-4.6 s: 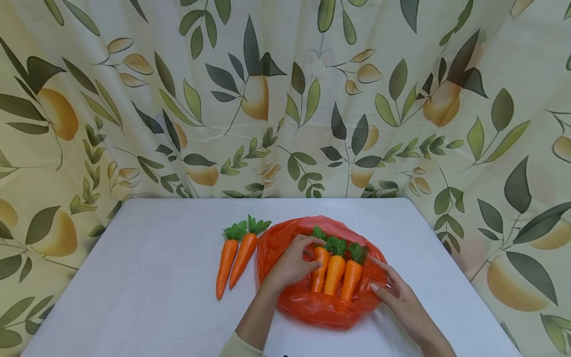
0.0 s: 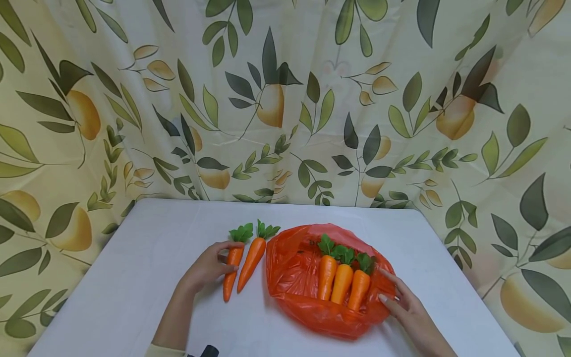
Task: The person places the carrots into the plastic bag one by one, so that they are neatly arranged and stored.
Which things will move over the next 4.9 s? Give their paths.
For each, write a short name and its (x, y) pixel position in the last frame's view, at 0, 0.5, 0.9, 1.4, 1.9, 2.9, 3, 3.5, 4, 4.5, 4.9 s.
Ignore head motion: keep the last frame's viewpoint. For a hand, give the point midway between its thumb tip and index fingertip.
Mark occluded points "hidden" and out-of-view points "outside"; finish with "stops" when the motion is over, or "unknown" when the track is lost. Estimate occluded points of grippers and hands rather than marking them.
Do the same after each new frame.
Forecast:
orange carrot with green leaves: (232, 265) (230, 262) (235, 255) (239, 246) (250, 239) (273, 238) (277, 239) (295, 240) (314, 245) (327, 251) (334, 253)
left hand: (251, 258) (248, 254) (252, 247) (257, 237) (267, 232) (287, 229) (291, 230) (309, 231) (328, 237) (342, 243) (349, 249)

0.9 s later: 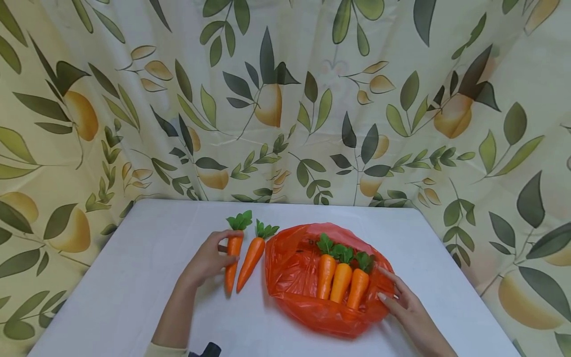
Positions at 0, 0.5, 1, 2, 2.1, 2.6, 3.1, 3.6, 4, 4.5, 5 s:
orange carrot with green leaves: (233, 255) (237, 246) (248, 238) (269, 237) (273, 238) (291, 238) (309, 243) (323, 250) (330, 252) (329, 254) (320, 259)
left hand: (251, 246) (256, 237) (266, 232) (286, 229) (290, 229) (308, 231) (327, 236) (340, 242) (347, 248) (346, 250) (336, 253)

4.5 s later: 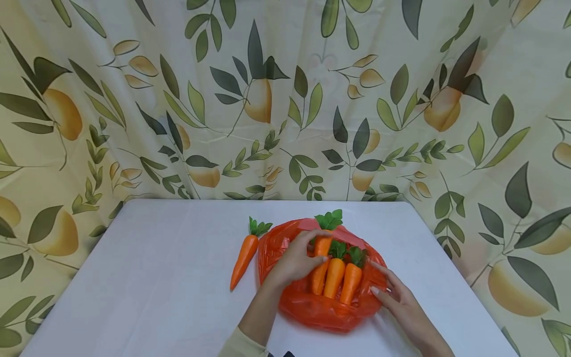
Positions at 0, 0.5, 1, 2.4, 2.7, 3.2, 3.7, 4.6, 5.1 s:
orange carrot with green leaves: (321, 250) (312, 256) (305, 264) stops
left hand: (338, 246) (329, 248) (320, 259) (318, 259) (318, 259) (318, 260) (321, 251) (327, 245) (308, 234)

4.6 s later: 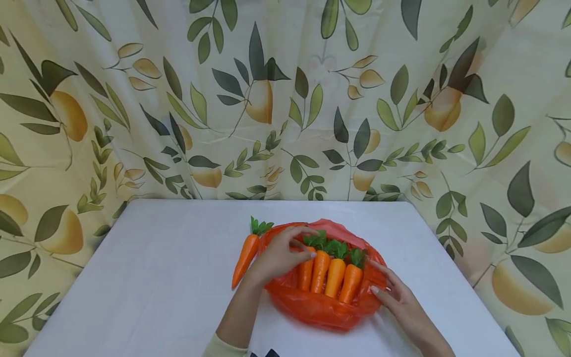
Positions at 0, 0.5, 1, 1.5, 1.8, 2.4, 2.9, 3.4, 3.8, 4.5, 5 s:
orange carrot with green leaves: (247, 254) (247, 254) (247, 254) (247, 254) (247, 254) (241, 256) (238, 254) (236, 249) (236, 247) (243, 236) (251, 230)
left hand: (327, 244) (309, 233) (282, 232) (265, 238) (259, 242) (262, 251) (260, 252) (257, 245) (257, 240) (266, 229) (274, 223)

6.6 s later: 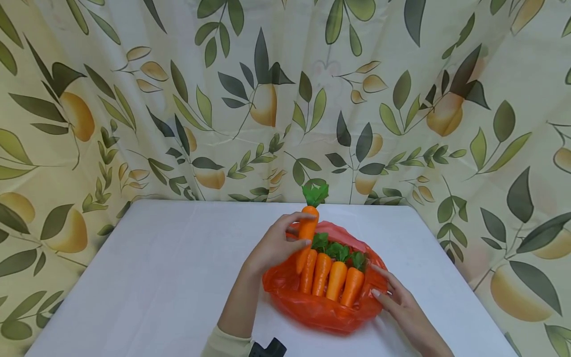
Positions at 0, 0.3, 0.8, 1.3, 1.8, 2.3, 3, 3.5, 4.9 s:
orange carrot with green leaves: (306, 232) (315, 237) (326, 244) (325, 250) (314, 253) (304, 258) (293, 260) (290, 264) (287, 264)
left hand: (323, 230) (331, 234) (343, 243) (342, 250) (330, 252) (320, 253) (311, 257) (305, 257) (303, 255)

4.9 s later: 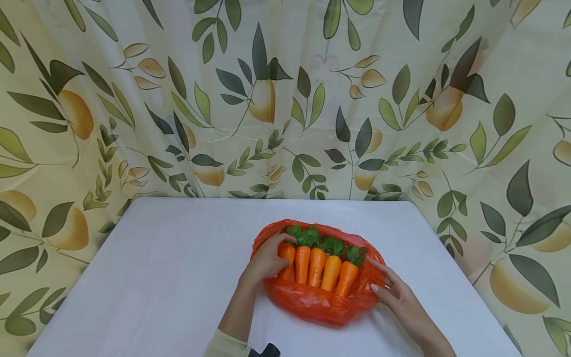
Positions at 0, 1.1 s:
left hand: (303, 251) (290, 245)

